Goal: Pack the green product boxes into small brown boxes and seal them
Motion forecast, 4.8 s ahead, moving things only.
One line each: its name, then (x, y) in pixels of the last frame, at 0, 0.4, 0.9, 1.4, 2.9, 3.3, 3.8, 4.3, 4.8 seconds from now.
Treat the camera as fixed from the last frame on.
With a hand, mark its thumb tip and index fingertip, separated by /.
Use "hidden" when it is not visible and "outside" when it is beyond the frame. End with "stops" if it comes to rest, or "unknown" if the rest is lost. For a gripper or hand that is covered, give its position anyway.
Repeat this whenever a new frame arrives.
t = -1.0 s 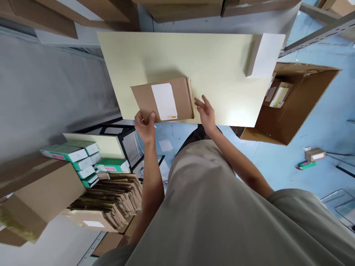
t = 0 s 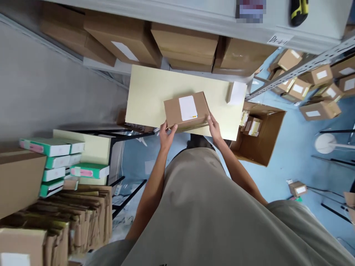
small brown cardboard box: (187, 112) (203, 118) (201, 107) (199, 96) stops
white adhesive label: hidden hidden hidden hidden (237, 91) (234, 93) (238, 83) (251, 83) (216, 99)
left hand: (177, 125)/(172, 120) (187, 115)/(185, 115) (180, 101)/(179, 106) (176, 102)/(173, 104) (225, 102)/(230, 97) (229, 102)/(232, 93) (232, 103)/(232, 90) (242, 89)/(240, 89) (208, 102)/(204, 108)
right hand: (208, 115)/(205, 112) (223, 113)/(220, 121) (218, 96)/(222, 109) (215, 111)/(214, 107) (231, 104)/(229, 94) (241, 85)/(238, 88) (248, 68)/(246, 73) (272, 68)/(263, 78) (233, 86)/(230, 97)

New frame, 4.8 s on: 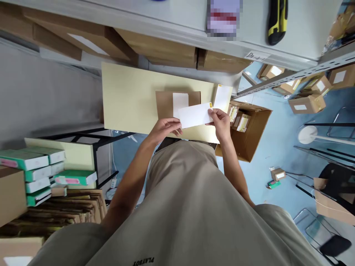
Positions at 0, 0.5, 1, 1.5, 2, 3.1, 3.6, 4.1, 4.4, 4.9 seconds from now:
white adhesive label: (194, 115) (168, 119) (143, 123) (136, 125) (120, 125) (161, 114) (148, 116) (151, 110) (152, 112) (180, 113)
left hand: (183, 124)/(182, 125) (151, 131)/(153, 131) (118, 139)/(126, 140) (109, 141)/(114, 141) (116, 136)/(119, 136) unknown
right hand: (209, 108)/(208, 114) (173, 111)/(179, 116) (151, 116)/(160, 122) (143, 117)/(154, 124) (117, 131)/(129, 130) (161, 123)/(169, 127) (140, 121)/(151, 125) (136, 131)/(140, 128) (170, 118)/(175, 123) (177, 124)/(179, 127)

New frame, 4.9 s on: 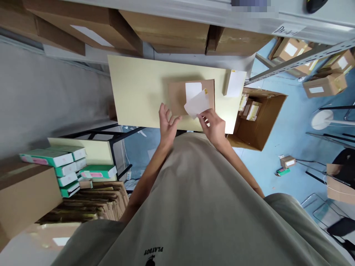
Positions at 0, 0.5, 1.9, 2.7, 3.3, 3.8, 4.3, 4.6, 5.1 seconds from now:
white adhesive label: (197, 103) (193, 111) (194, 97) (194, 96) (196, 90) (193, 98) (193, 99) (189, 97) (189, 98)
left hand: (182, 115)/(172, 105) (185, 110)/(183, 113) (187, 97)/(188, 99) (186, 97)/(189, 99) (186, 88)/(184, 91) (185, 97)/(185, 100) (170, 107)/(172, 109) (173, 110)/(171, 102) (172, 112)/(169, 100)
right hand: (196, 114)/(197, 118) (199, 111)/(202, 115) (199, 95)/(200, 99) (185, 119)/(192, 101) (180, 97)/(185, 81) (188, 120)/(193, 105) (208, 113)/(215, 108) (174, 117)/(184, 103) (210, 113)/(217, 108)

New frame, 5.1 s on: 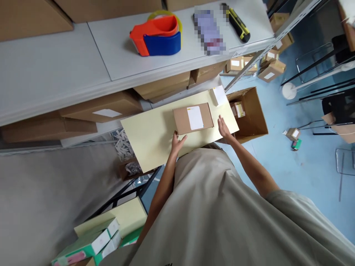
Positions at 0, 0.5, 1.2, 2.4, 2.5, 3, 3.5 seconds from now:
small brown cardboard box: (194, 118) (197, 121) (270, 122) (230, 125) (234, 126) stops
white adhesive label: (195, 117) (200, 110) (277, 112) (238, 122) (239, 121) (257, 114) hidden
left hand: (187, 134)/(179, 127) (187, 133)/(179, 126) (262, 124)/(257, 118) (232, 127)/(227, 125) (233, 128)/(230, 127) (246, 122)/(246, 123) (221, 145)/(217, 145)
right hand: (217, 118)/(218, 114) (226, 120)/(215, 120) (292, 125)/(283, 126) (237, 131)/(234, 133) (236, 131)/(235, 133) (248, 122)/(245, 122) (219, 146)/(215, 140)

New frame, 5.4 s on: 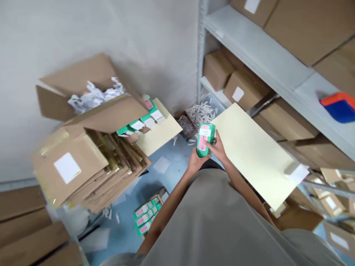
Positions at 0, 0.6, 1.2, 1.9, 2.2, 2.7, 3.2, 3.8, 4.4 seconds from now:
green product box: (206, 139) (269, 143) (286, 147) (282, 131) (276, 124) (273, 124) (277, 124) (282, 133) (274, 130)
left hand: (210, 155)/(201, 147) (259, 153)/(254, 149) (276, 138)/(269, 142) (269, 138)/(265, 135) (265, 135)/(259, 127) (261, 129)/(257, 128) (266, 135)/(258, 126) (271, 133)/(263, 135) (268, 144)/(260, 138)
right hand: (203, 141)/(213, 128) (277, 147)/(284, 141) (284, 155)/(292, 148) (285, 139)/(272, 139) (277, 127)/(283, 129) (274, 127)/(279, 128) (272, 124)/(284, 126) (281, 137)/(283, 138) (279, 136)/(283, 136)

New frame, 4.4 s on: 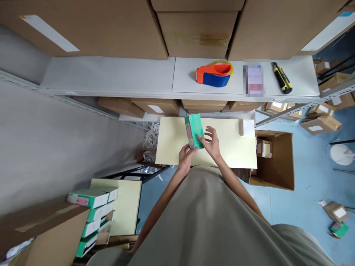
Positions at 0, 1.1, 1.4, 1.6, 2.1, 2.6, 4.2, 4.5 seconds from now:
green product box: (195, 131) (199, 133) (198, 133) (199, 131) (197, 131) (192, 130) (186, 147) (193, 140)
left hand: (198, 148)/(193, 144) (196, 150)/(189, 142) (196, 151)/(188, 143) (187, 145)/(186, 145) (188, 143)/(190, 144) (195, 147)/(186, 142) unknown
right hand: (199, 136)/(206, 127) (199, 136)/(208, 126) (197, 137)/(206, 127) (201, 134)/(208, 127) (201, 134)/(205, 126) (192, 135)/(202, 124) (189, 160)/(188, 154) (192, 151)/(195, 141)

